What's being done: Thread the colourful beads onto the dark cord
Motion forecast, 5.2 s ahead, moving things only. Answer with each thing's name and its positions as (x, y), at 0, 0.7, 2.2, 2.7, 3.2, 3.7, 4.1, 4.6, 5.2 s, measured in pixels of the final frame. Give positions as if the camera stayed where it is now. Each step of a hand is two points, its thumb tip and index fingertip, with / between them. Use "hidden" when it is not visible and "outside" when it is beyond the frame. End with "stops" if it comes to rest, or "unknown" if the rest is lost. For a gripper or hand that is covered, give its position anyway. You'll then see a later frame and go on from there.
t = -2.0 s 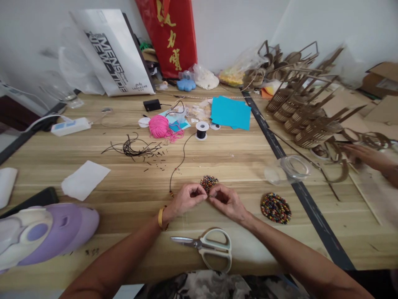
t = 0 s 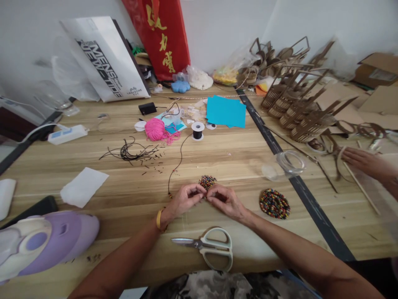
right hand: (209, 199)/(208, 200) (209, 199)/(208, 201) (217, 188)/(214, 188) (216, 188)/(213, 189) (213, 196)/(211, 194) (212, 196)/(210, 194) stops

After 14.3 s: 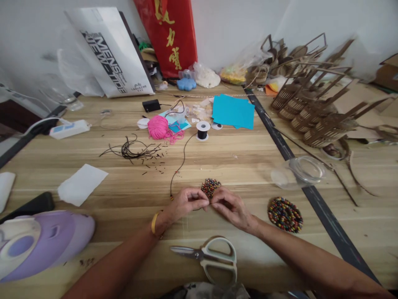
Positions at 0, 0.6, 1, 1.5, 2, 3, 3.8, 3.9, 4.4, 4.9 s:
left hand: (210, 204)/(208, 205) (208, 205)/(206, 205) (211, 209)/(207, 208) (211, 210)/(208, 207) (206, 200)/(203, 201) (201, 195)/(197, 197) (202, 196)/(198, 198) (205, 200)/(200, 201) (207, 206)/(205, 207) (207, 207)/(206, 208)
right hand: (214, 206)/(212, 207) (220, 198)/(216, 201) (211, 208)/(212, 212) (212, 208)/(211, 212) (226, 192)/(223, 194) (218, 200)/(216, 199) (218, 200)/(217, 201) (217, 201)/(216, 202) (212, 206)/(213, 206) (213, 206)/(211, 206)

